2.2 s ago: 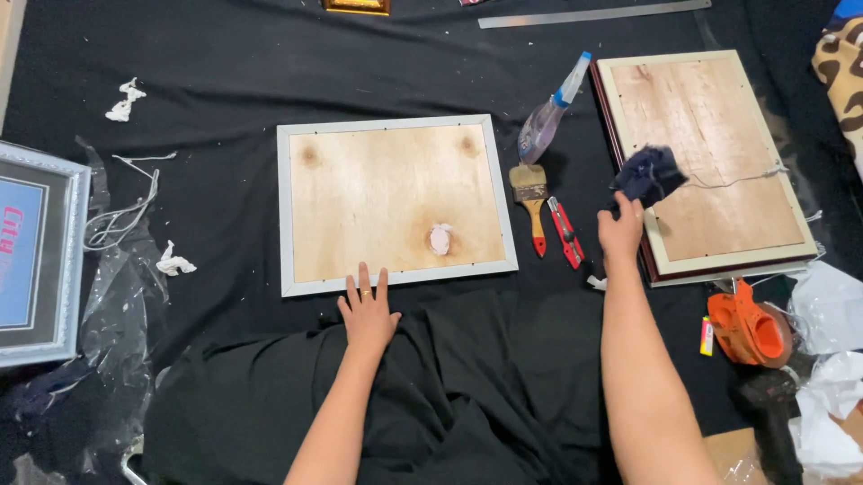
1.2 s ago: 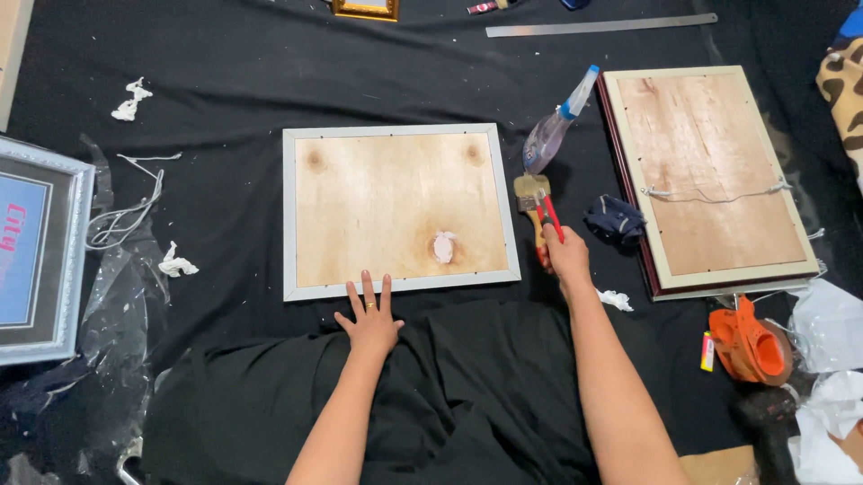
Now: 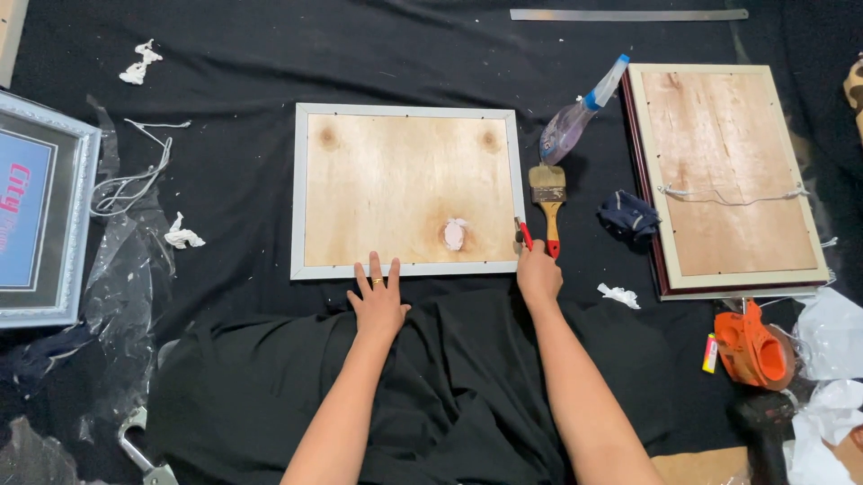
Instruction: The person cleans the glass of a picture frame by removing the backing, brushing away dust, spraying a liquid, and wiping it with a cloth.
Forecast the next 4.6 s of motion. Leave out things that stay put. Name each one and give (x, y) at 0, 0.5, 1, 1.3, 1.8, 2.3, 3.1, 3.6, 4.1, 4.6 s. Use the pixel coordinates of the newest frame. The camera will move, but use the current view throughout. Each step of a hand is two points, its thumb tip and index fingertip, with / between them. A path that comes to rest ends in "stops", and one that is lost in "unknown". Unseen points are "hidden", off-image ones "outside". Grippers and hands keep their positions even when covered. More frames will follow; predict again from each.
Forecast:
red utility knife: (526, 237) (521, 236) (529, 233) (527, 232) (530, 232) (538, 215) (542, 208) (551, 241) stops
plywood backing board: (409, 190) (409, 190) (409, 190) (409, 190) (409, 190) (409, 190) (409, 190) (412, 188) (422, 187) (377, 181)
left hand: (405, 309)/(393, 261) (405, 309)/(394, 263) (406, 309)/(394, 263) (405, 308)/(393, 263) (425, 285)/(418, 257) (508, 253)/(516, 240) (520, 246)/(523, 242) (517, 250)/(524, 238) (377, 261)/(351, 227) (267, 234)/(273, 223)
right hand: (527, 250)/(532, 253) (523, 251)/(529, 254) (528, 246)/(530, 249) (528, 247)/(532, 251) (538, 241)/(535, 249) (545, 235)/(542, 234) (550, 231)/(541, 236) (545, 206)/(523, 217) (537, 212)/(532, 209) (565, 221)/(528, 222)

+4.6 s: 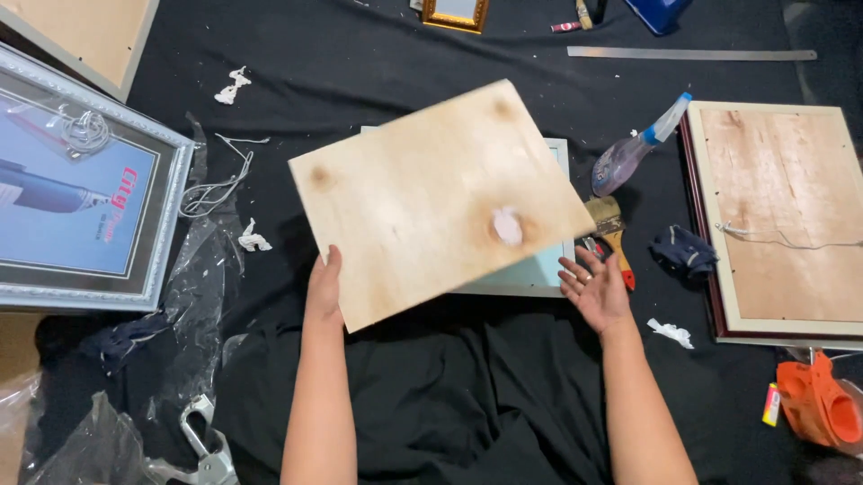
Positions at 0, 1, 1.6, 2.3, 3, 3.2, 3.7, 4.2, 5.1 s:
plywood backing board: (434, 199) (267, 196) stops
light blue paper sheet: hidden (460, 211) (460, 211) (460, 211) (457, 211) (455, 210) (456, 211) (463, 207) (441, 218)
left hand: (335, 241)/(339, 232) (262, 262)/(249, 289) (359, 266)/(343, 257) (362, 276)/(339, 259) (362, 275)/(338, 259) (362, 273)/(338, 259) (366, 260)/(336, 256) (356, 249)/(337, 248) (358, 245)/(346, 236)
right hand: (618, 249)/(579, 248) (545, 275)/(539, 276) (561, 281)/(572, 274) (553, 281)/(570, 276) (545, 274)/(560, 251) (540, 275)/(552, 255) (551, 261)/(560, 255) (564, 261)/(569, 253) (552, 267)/(553, 260)

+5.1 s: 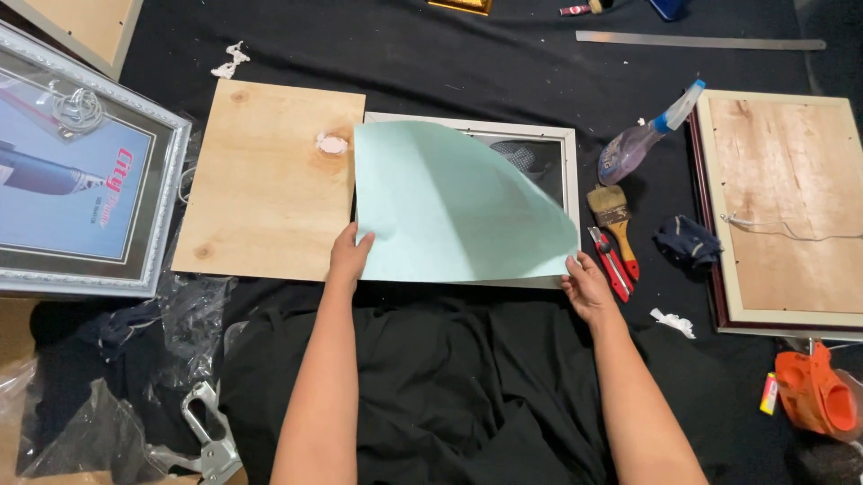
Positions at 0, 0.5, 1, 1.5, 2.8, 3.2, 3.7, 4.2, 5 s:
dark blue cloth: (688, 242) (688, 242) (688, 242) (688, 242) (688, 242) (688, 242) (688, 242) (688, 242) (673, 229)
red utility knife: (611, 263) (611, 263) (611, 263) (611, 263) (611, 263) (611, 263) (600, 239) (643, 243) (646, 268)
light blue paper sheet: (456, 205) (307, 143) (269, 179) stops
left hand: (372, 232)/(359, 223) (299, 232)/(273, 243) (292, 261)/(272, 280) (364, 256)/(329, 242) (436, 294)/(434, 254) (442, 275)/(449, 270) stops
right hand: (567, 256)/(568, 249) (578, 251)/(570, 250) (571, 253)/(567, 251) (574, 269)/(578, 261) (614, 245)/(615, 240) (613, 254)/(619, 248) (588, 257)/(600, 246) (632, 259)/(651, 251) (658, 230)/(668, 218)

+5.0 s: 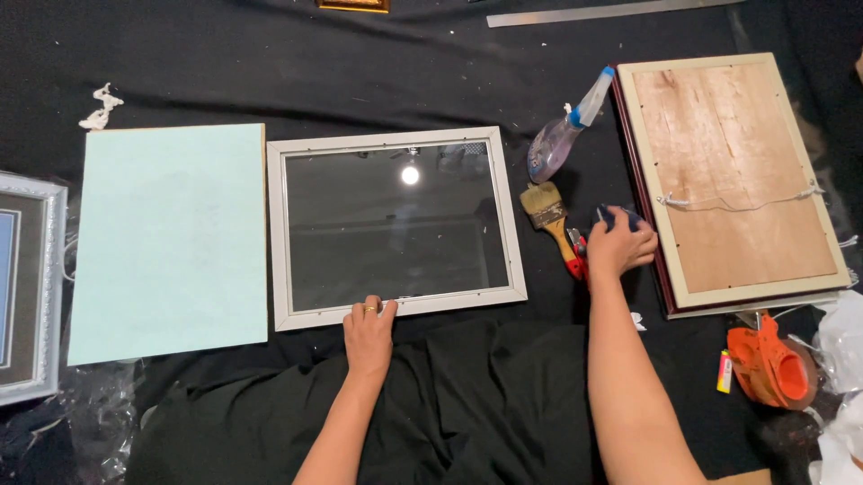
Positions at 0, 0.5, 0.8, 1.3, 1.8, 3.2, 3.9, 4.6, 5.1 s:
wooden paintbrush with red tip: (553, 224) (556, 228) (564, 225) (423, 255) (336, 284) (373, 311) (430, 300) (476, 308) (458, 376)
left hand: (382, 312)/(389, 312) (382, 317)/(392, 313) (390, 322)/(383, 304) (243, 312)/(246, 306) (255, 304)/(258, 298) (256, 303)/(259, 295) (248, 317)/(247, 308) (263, 322)/(287, 337) unknown
right hand: (604, 225)/(611, 211) (560, 251)/(578, 241) (582, 243)/(590, 225) (433, 234)/(446, 247) (340, 265)/(349, 269) (402, 290)/(414, 290) (454, 286)/(458, 280) (518, 296)/(559, 282) outside

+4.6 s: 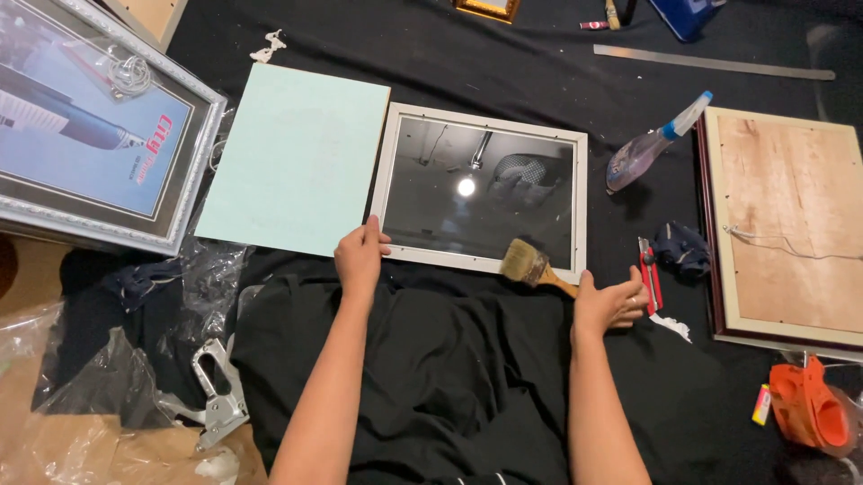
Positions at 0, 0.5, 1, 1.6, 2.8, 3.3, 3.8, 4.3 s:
wooden paintbrush with red tip: (543, 273) (544, 291) (544, 291) (542, 286) (419, 206) (460, 219) (539, 235) (584, 234)
right hand: (580, 276)/(622, 270) outside (386, 320)/(330, 359) (569, 303)/(574, 296) (426, 203)/(431, 200) (470, 216)/(472, 209) (552, 224)/(558, 221) (598, 225)/(603, 228)

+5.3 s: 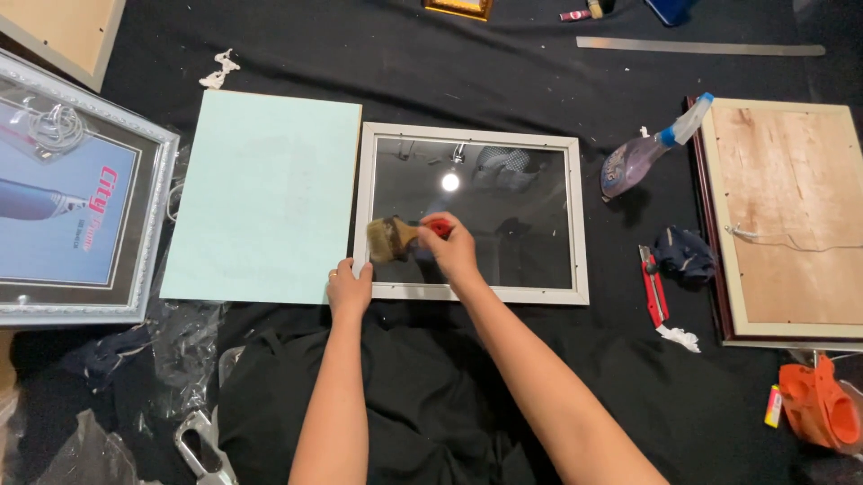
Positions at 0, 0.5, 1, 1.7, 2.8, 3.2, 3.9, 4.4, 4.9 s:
wooden paintbrush with red tip: (407, 236) (593, 240) (587, 229) (399, 216) (598, 200) (538, 206) (420, 155) (575, 162) (588, 146)
right hand: (420, 231)/(427, 221) (602, 237)/(606, 230) (599, 225)/(604, 219) (410, 201)/(414, 194) (596, 199)/(599, 194) (546, 197)/(552, 193) (438, 146)/(442, 140) (585, 153)/(591, 149) (583, 150)/(587, 144)

